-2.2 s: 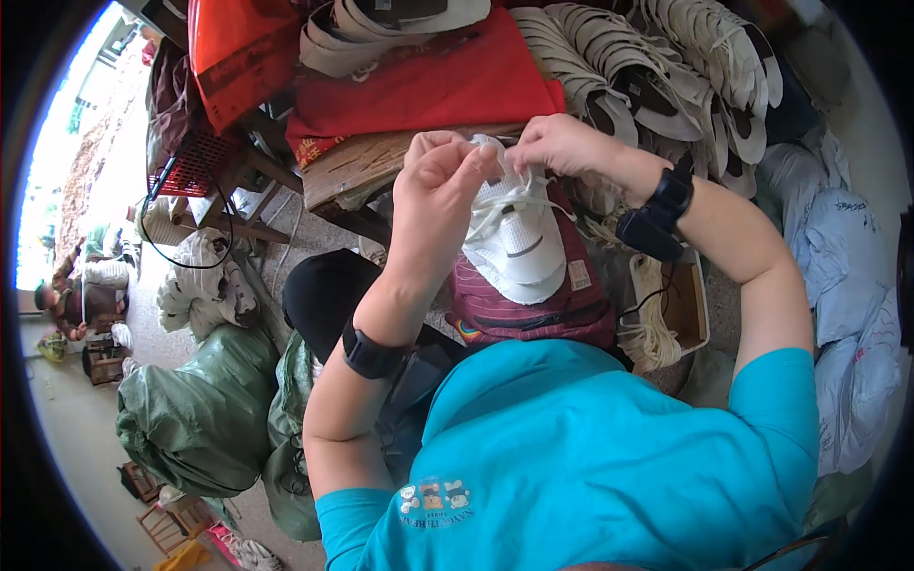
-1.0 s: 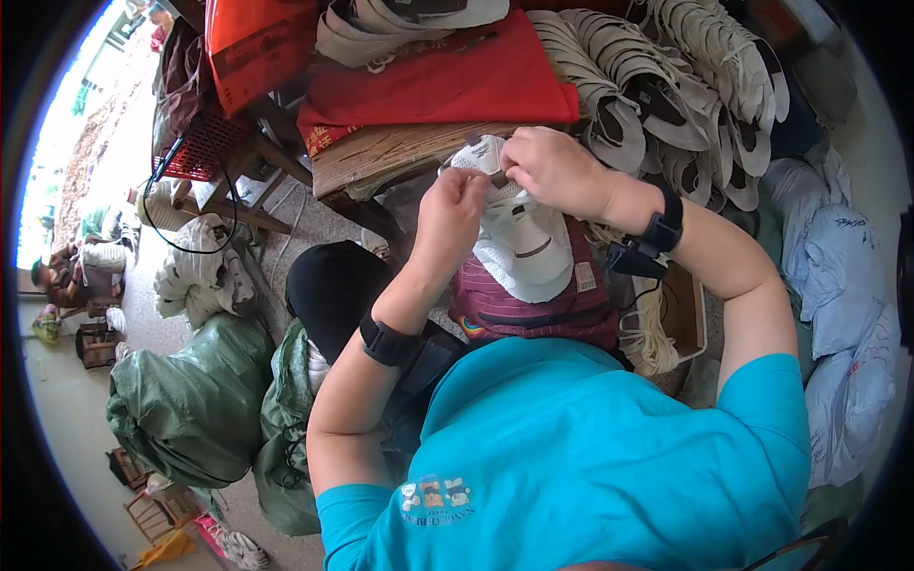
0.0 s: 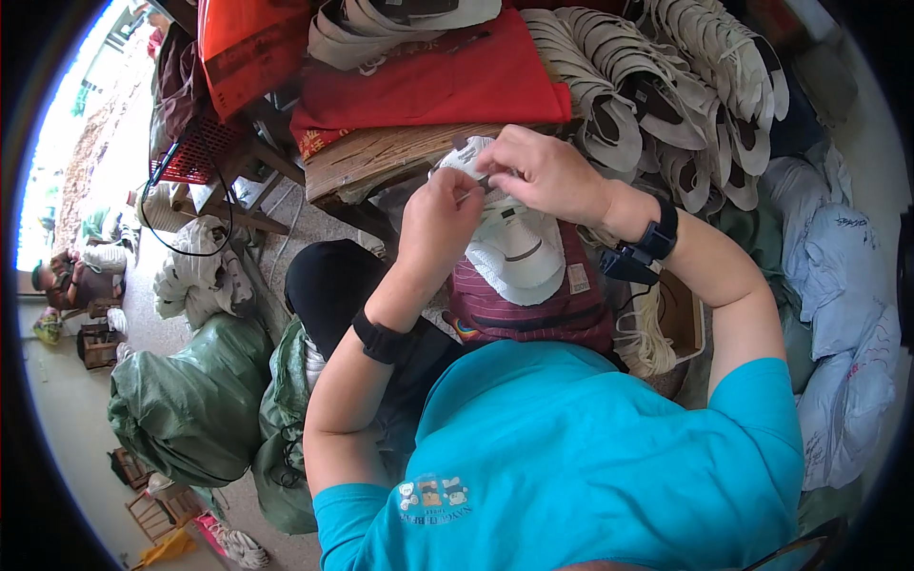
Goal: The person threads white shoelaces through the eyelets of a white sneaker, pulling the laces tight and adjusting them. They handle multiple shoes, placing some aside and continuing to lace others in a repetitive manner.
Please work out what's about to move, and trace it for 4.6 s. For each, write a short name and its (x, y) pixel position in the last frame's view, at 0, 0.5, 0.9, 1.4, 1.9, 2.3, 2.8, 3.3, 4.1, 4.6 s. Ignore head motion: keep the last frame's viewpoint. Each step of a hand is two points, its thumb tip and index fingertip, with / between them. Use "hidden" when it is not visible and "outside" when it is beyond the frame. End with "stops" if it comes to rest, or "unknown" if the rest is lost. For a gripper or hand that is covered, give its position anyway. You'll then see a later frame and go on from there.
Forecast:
white sneaker upper: (511, 238) (506, 234) (513, 277) (505, 202) (507, 201) (511, 203) (515, 236) stops
white shoelace: (498, 204) (482, 205) (437, 259) (510, 205) (511, 206) (517, 208) (514, 213) (510, 211) (509, 207) (513, 198)
left hand: (475, 193)/(466, 189) (441, 194)/(443, 195) (434, 196)/(454, 186) (445, 194)/(456, 158) (467, 197)/(471, 181) (479, 190)/(469, 167) (476, 181)/(468, 158) (467, 198)/(459, 186) (477, 188)/(473, 183) (481, 192)/(465, 190)
right hand: (499, 181)/(488, 167) (474, 178)/(469, 172) (458, 242)/(450, 236) (502, 300)/(509, 292) (504, 298)/(511, 290) (505, 303)/(510, 294) (523, 169)/(522, 159) (519, 177)/(518, 167) (506, 171)/(505, 167) (549, 124)/(543, 108)

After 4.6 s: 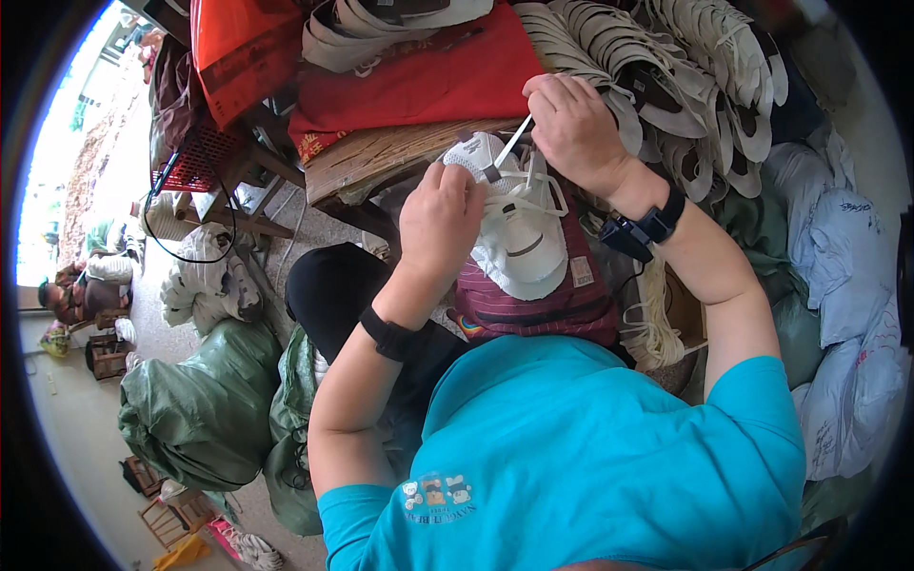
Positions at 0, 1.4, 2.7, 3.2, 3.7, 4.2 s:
left hand: (479, 188)/(463, 187) (465, 185)/(457, 177) (443, 189)/(438, 189) (462, 208)/(458, 203) (452, 190)/(440, 177) (446, 198)/(440, 192)
right hand: (543, 117)/(537, 101) (523, 185)/(526, 174) (507, 149)/(501, 144) (593, 96)/(583, 88) (527, 173)/(522, 158) (517, 173)/(523, 165)

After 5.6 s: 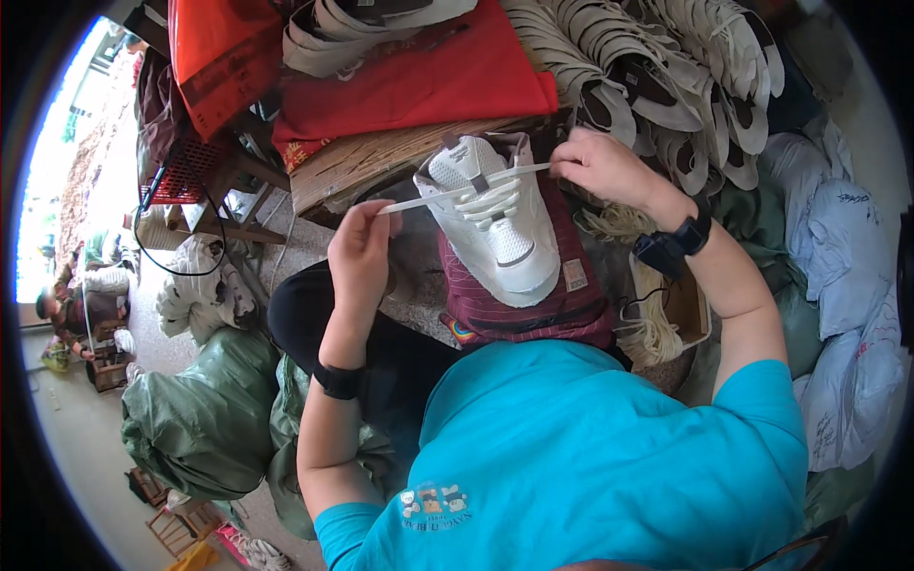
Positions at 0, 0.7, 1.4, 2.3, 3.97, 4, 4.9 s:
left hand: (386, 218)/(392, 211) (269, 245)/(269, 227) (428, 194)/(439, 201) (445, 207)/(437, 209) (433, 107)/(464, 113) (429, 104)/(458, 108) (380, 195)/(383, 182)
right hand: (557, 158)/(554, 159) (649, 122)/(639, 112) (533, 169)/(538, 172) (534, 165)/(521, 148) (453, 111)/(432, 129) (448, 135)/(421, 149) (545, 136)/(538, 137)

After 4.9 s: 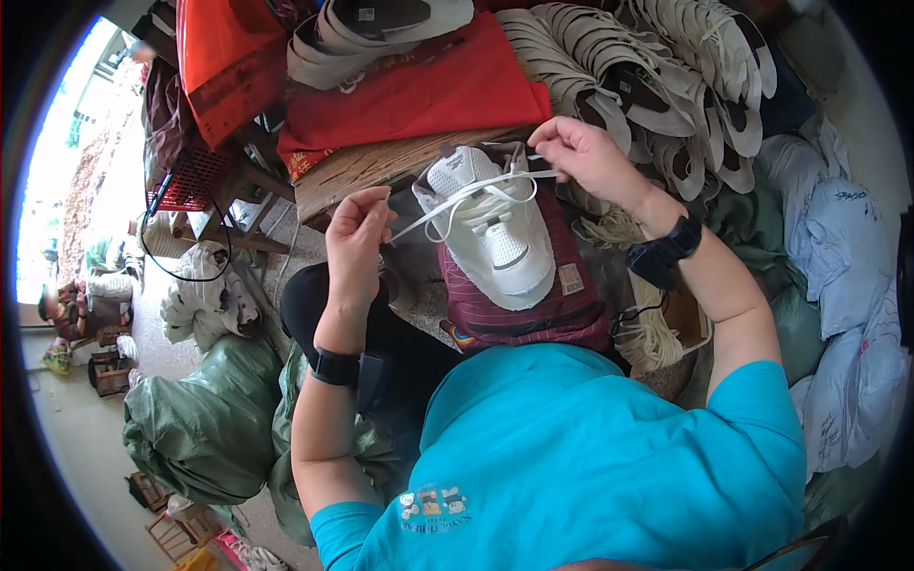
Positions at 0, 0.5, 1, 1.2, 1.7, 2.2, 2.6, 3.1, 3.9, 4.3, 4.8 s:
white sneaker upper: (493, 228) (494, 229) (494, 228) (494, 227) (493, 229) (489, 225) (494, 227) (414, 79) hidden hidden hidden
white shoelace: (480, 197) (482, 199) (482, 198) (485, 197) (480, 200) (482, 201) (492, 202) (334, 114) hidden hidden hidden
stack of nested white sneaker uppers: (374, 37) (374, 37) (374, 37) (374, 37) (374, 37) (374, 37) (374, 37) (374, 37) (375, 23) (372, 17) (369, 25)
long white tie strap: hidden hidden hidden hidden hidden hidden hidden hidden (337, 330) (335, 307) (265, 408)
left hand: (382, 203)/(384, 191) (422, 205)/(415, 186) (429, 202)/(420, 179) (429, 203)/(424, 176) (430, 194)/(424, 193) (419, 169)/(424, 173) (428, 179)/(426, 162) (342, 159)/(350, 134) (348, 370)/(351, 368) (341, 334)/(337, 338) (227, 398)/(228, 397)
right hand: (539, 145)/(532, 146) (536, 155)/(538, 152) (528, 163)/(516, 147) (531, 163)/(517, 156) (519, 164)/(526, 161) (473, 120)/(481, 117) (510, 141)/(494, 149) (473, 26)/(419, 48) (378, 30)/(391, 18) (387, 29)/(397, 21) (377, 37)/(386, 19)

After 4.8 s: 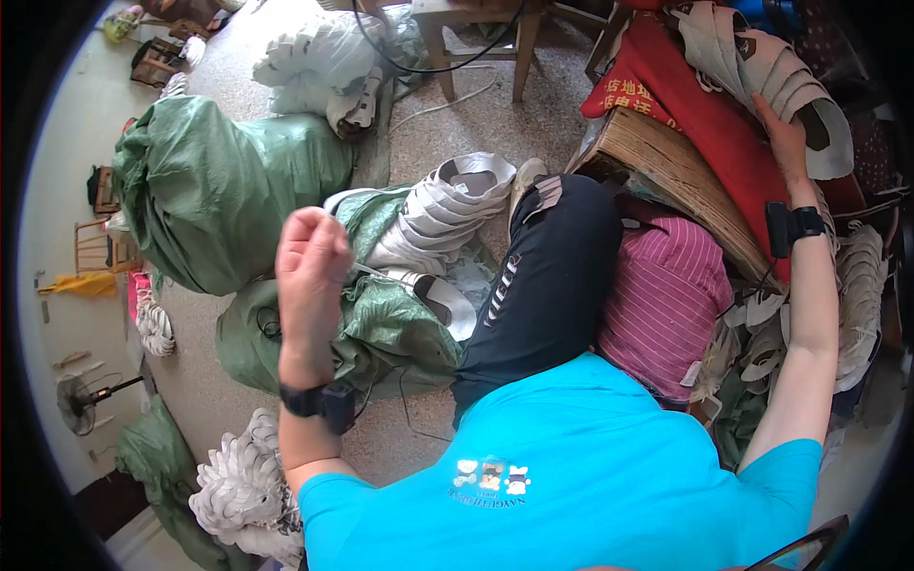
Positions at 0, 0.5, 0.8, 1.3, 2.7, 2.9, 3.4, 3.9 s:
stack of nested white sneaker uppers: (764, 83) (775, 90) (783, 101) (794, 106) (752, 142) (749, 138) (747, 140) (741, 135)
long white tie strap: (374, 271) (556, 117) (658, 49) hidden hidden hidden hidden hidden
right hand: (758, 96)/(765, 86) (746, 94)/(756, 83) (787, 114)/(777, 92) (790, 66)/(762, 54) (792, 185)/(749, 131) (797, 181)/(749, 126) (796, 173)/(749, 124) (793, 152)/(749, 112)

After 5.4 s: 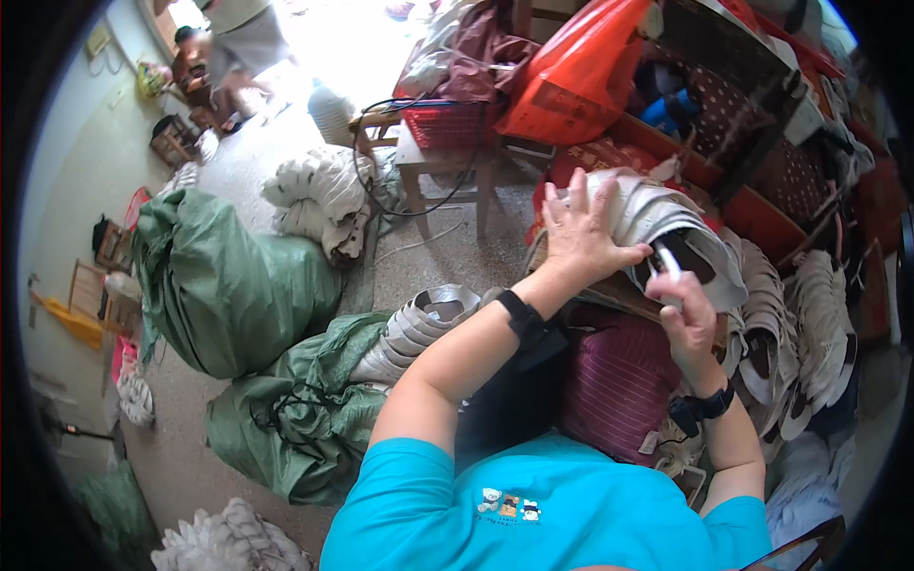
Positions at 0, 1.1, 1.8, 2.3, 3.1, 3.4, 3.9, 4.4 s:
stack of nested white sneaker uppers: (660, 233) (658, 233) (645, 168) (650, 176) stops
long white tie strap: (667, 260) (650, 306) (671, 234) (728, 242) (705, 251) (703, 252) (693, 257) (707, 285)
white sneaker upper: hidden hidden hidden (411, 415) (411, 415) (407, 417) (411, 386) (429, 281)
left hand: (638, 253)/(602, 178) (595, 220)/(565, 181) (558, 178)/(544, 154) (384, 318)/(385, 318) (400, 433)/(380, 443) (413, 430)/(399, 449) (387, 409)/(402, 425) (398, 323)/(393, 365)
right hand: (653, 309)/(652, 293) (620, 243)/(634, 212) (647, 198)/(646, 181) (755, 264)/(757, 251) (726, 310)/(720, 298) (719, 312)/(711, 304) (698, 313)/(690, 305) (550, 382)/(540, 358)

